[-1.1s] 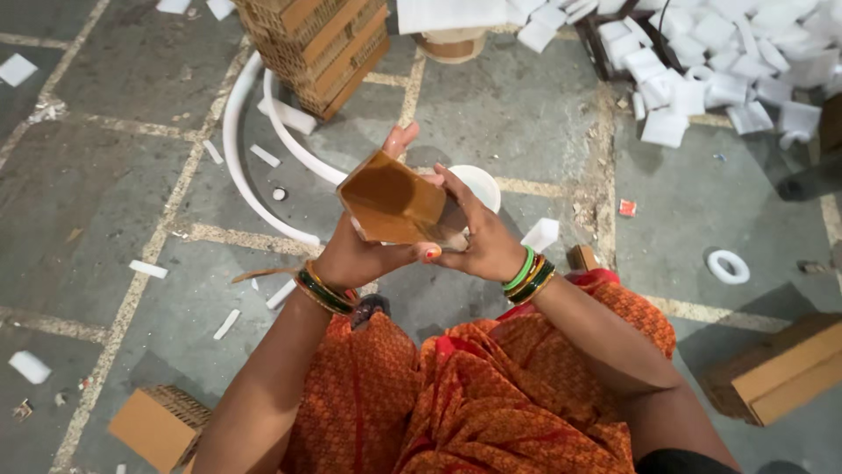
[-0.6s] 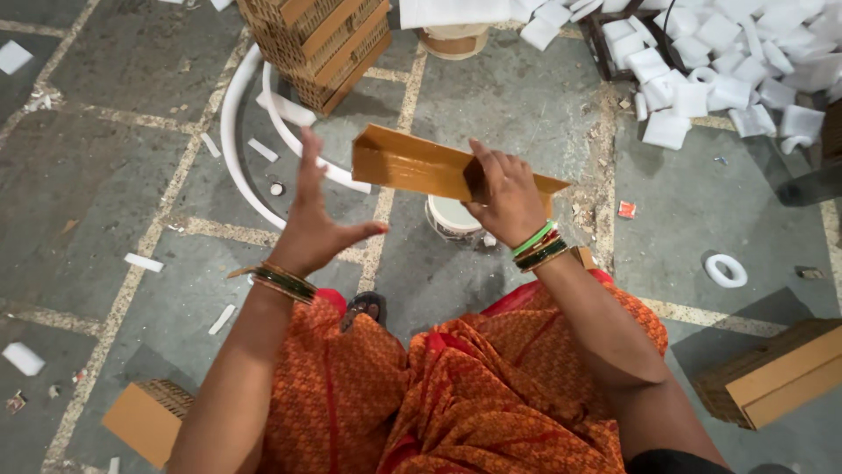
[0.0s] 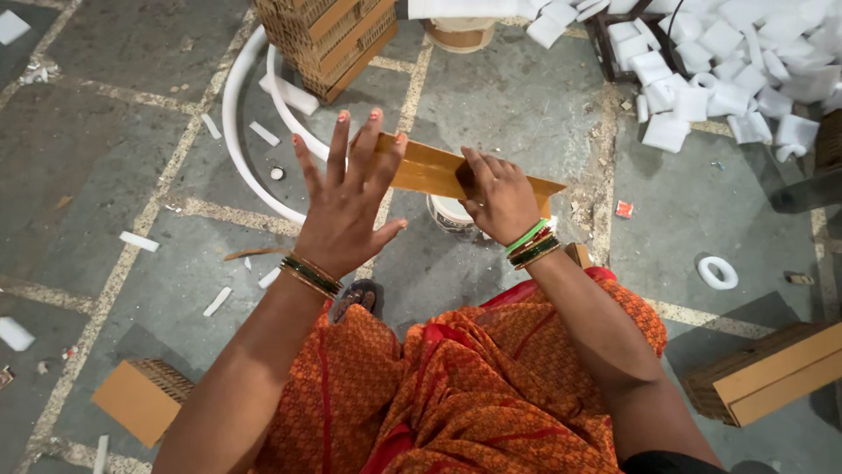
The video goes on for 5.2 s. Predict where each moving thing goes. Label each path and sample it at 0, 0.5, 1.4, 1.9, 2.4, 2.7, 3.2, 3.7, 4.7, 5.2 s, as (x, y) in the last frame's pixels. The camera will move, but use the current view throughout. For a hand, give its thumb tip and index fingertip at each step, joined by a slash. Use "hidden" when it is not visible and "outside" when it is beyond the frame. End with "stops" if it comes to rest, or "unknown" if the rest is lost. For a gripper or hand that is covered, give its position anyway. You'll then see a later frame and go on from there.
brown cardboard angle strip: (455, 176) (447, 204) (412, 211) (423, 203) (432, 201) (430, 194) (425, 188) (404, 184) (391, 193) (403, 189)
left hand: (405, 229)/(400, 137) (388, 250)/(385, 160) (352, 226)/(358, 194) (351, 240)/(353, 193) (348, 232)/(348, 187) (340, 224)/(334, 192) (340, 213)/(335, 200) (339, 214)/(332, 190) (345, 209)/(370, 154) (384, 177)/(387, 175)
right hand: (462, 203)/(466, 145) (455, 207)/(442, 172) (489, 249)/(489, 161) (520, 201)/(510, 153) (520, 209)/(512, 173) (515, 203)/(506, 168) (504, 199)/(501, 150) (494, 178)/(508, 127) (443, 207)/(436, 178) (432, 219)/(424, 141)

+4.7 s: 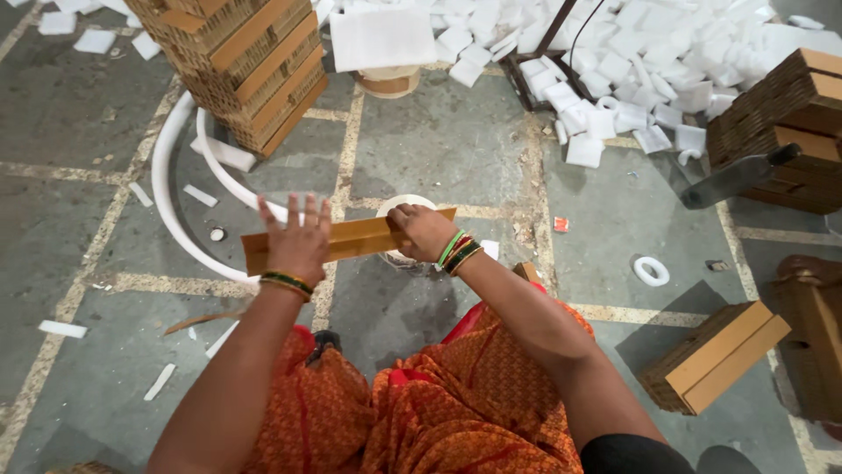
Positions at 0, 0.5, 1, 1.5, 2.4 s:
brown cardboard angle strip: (350, 237) (362, 231) (380, 227) (377, 222) (398, 202)
left hand: (306, 259)/(325, 203) (342, 223)/(344, 220) (359, 216)/(356, 200) (360, 211)/(359, 200) (380, 196)/(379, 184)
right hand: (402, 243)/(392, 218) (394, 257)/(376, 185) (403, 246)/(388, 196) (393, 234)/(387, 198) (395, 223)/(384, 166)

